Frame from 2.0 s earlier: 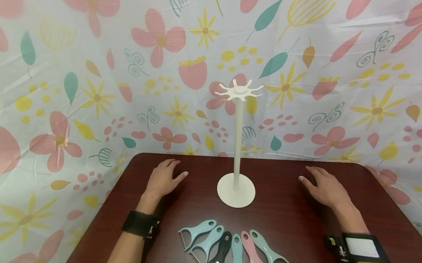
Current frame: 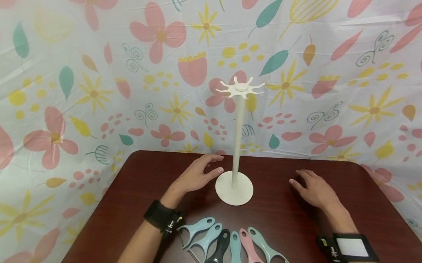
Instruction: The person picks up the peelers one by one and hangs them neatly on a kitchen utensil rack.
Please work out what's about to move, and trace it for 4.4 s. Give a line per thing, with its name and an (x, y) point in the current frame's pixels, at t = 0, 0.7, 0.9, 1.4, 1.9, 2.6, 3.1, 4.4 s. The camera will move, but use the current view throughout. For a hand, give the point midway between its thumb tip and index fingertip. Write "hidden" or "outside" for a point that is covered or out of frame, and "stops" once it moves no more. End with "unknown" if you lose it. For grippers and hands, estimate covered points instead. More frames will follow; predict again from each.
left hand: (228, 165) (248, 164) (252, 159) (251, 158) unknown

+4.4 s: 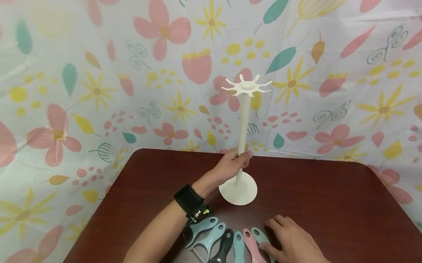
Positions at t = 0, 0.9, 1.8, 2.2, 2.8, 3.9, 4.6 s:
pale green peeler: (264, 243) (264, 243) (268, 244) (268, 244) (269, 239) (263, 221) (266, 203)
right hand: (268, 238) (271, 247) (274, 249) (275, 249) (275, 244) (268, 225) (270, 208)

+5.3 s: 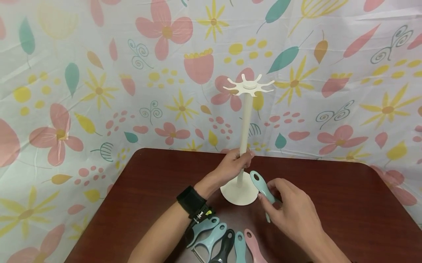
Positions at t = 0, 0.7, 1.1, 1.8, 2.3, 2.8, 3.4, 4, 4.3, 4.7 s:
pale green peeler: (265, 191) (260, 177) (259, 165) (260, 148) (260, 135) (263, 123) (259, 115) (256, 115) stops
right hand: (271, 194) (265, 181) (265, 170) (269, 154) (269, 142) (272, 129) (268, 121) (265, 121) stops

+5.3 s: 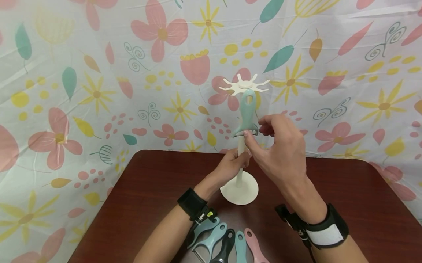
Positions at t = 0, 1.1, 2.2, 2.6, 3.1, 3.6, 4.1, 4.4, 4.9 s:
right hand: (260, 129) (264, 161) (266, 197) (263, 205) (256, 220) (255, 230) (259, 240) (259, 242) (260, 246)

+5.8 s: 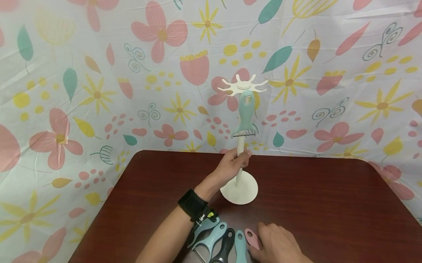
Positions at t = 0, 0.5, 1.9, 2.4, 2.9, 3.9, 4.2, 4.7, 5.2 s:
pink peeler: (255, 243) (256, 242) (259, 214) (263, 197) (263, 188) (267, 169) (267, 164) (268, 152) (269, 142)
right hand: (260, 245) (262, 244) (261, 214) (266, 196) (266, 187) (269, 168) (269, 163) (273, 151) (275, 141)

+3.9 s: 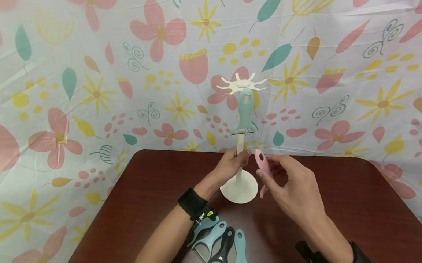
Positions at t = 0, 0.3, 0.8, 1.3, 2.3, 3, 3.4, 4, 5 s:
pink peeler: (265, 168) (265, 163) (267, 151) (269, 141) (276, 122) (271, 110) (269, 106) (266, 105) (260, 105)
right hand: (268, 167) (268, 162) (272, 149) (274, 139) (280, 119) (276, 106) (273, 104) (270, 102) (265, 102)

